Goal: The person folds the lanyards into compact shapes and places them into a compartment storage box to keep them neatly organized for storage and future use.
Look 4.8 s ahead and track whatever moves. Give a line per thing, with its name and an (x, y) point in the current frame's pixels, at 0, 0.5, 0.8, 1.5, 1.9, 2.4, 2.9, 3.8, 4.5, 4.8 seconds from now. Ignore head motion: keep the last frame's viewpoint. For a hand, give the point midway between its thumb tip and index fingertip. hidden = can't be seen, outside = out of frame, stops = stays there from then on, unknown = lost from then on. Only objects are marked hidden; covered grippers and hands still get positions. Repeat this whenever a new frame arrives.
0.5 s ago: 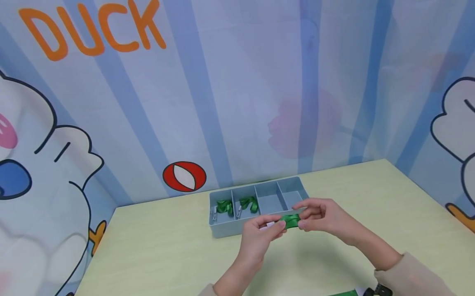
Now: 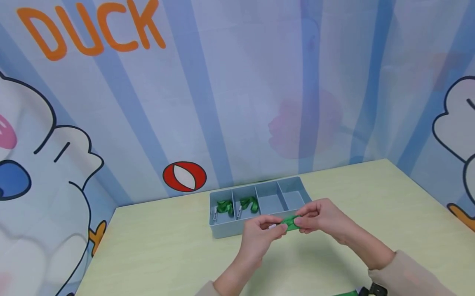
green lanyard with white clip: (289, 223) (289, 227) (287, 228) (281, 228) (277, 222) (270, 212) (270, 204) (268, 191) (276, 196) (276, 196)
left hand: (282, 217) (282, 224) (281, 226) (273, 225) (270, 220) (264, 211) (263, 202) (264, 188) (268, 195) (270, 195)
right hand: (289, 214) (288, 219) (287, 221) (301, 200) (306, 191) stops

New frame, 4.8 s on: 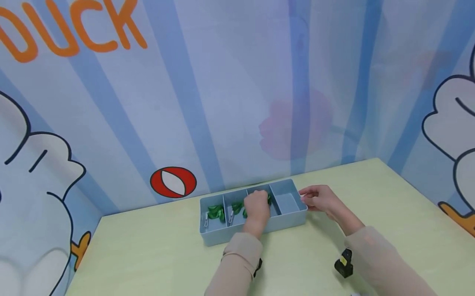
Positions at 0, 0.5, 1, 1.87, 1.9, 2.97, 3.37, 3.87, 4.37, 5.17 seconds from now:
green lanyard with white clip: hidden hidden hidden hidden hidden hidden hidden (287, 291) (285, 278) (283, 257)
left hand: (263, 198) (267, 191) (243, 195) (271, 295) outside outside outside (259, 287) (242, 283) (219, 275)
right hand: (295, 193) (295, 193) (304, 196) (283, 294) (283, 294) outside (290, 286) (310, 275) (323, 257) (344, 229)

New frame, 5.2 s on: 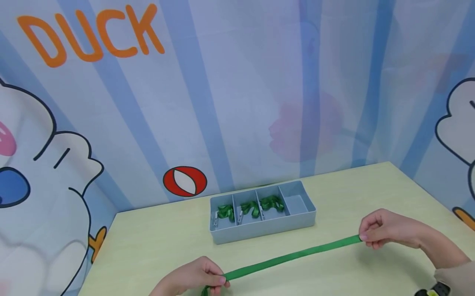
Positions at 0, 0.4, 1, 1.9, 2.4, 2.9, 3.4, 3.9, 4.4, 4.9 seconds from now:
green lanyard with white clip: (291, 257) (291, 251) (289, 244) (287, 231) (288, 229) (286, 234) (284, 244) (285, 247) (285, 249) (281, 238)
left hand: (228, 272) (220, 266) (212, 253) (207, 236) (209, 230) (216, 223) (229, 222) (248, 217) (264, 214) (272, 214)
right hand: (353, 231) (358, 225) (362, 221) (362, 212) (361, 203) (351, 195) (330, 195) (312, 196) (291, 201) (277, 209)

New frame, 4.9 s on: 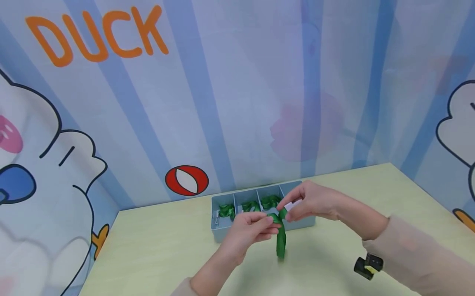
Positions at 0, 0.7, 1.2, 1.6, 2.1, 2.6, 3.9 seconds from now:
green lanyard with white clip: (281, 237) (287, 240) (286, 242) (289, 241) (284, 232) (281, 227) (278, 226)
left hand: (273, 213) (278, 217) (279, 218) (279, 214) (275, 212) (256, 210) (236, 217)
right hand: (278, 208) (274, 207) (273, 194) (273, 197) (277, 223) (295, 230) (312, 217)

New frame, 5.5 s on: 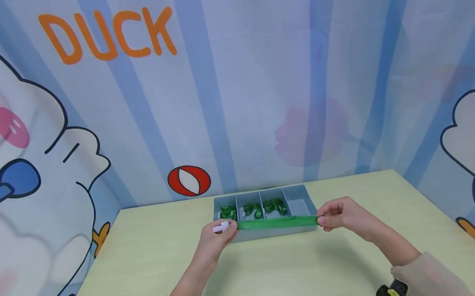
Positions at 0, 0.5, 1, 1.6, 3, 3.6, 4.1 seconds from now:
green lanyard with white clip: (277, 223) (278, 219) (281, 219) (284, 221) (289, 233) (291, 233) (290, 228)
left hand: (237, 217) (238, 216) (242, 216) (252, 214) (279, 216) (279, 215) (274, 213)
right hand: (311, 214) (312, 211) (315, 209) (311, 207) (280, 215) (278, 215) (283, 221)

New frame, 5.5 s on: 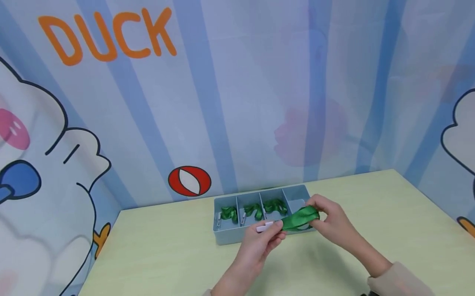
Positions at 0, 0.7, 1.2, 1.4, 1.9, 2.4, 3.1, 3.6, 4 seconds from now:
green lanyard with white clip: (296, 219) (290, 226) (287, 224) (287, 221) (288, 220) (293, 221) (295, 221) (291, 221) (290, 222)
left hand: (278, 216) (269, 213) (267, 214) (267, 213) (270, 215) (278, 217) (284, 214) stops
right hand: (299, 208) (303, 234) (297, 222) (297, 216) (300, 214) (302, 212) (296, 212) (288, 212) (288, 214)

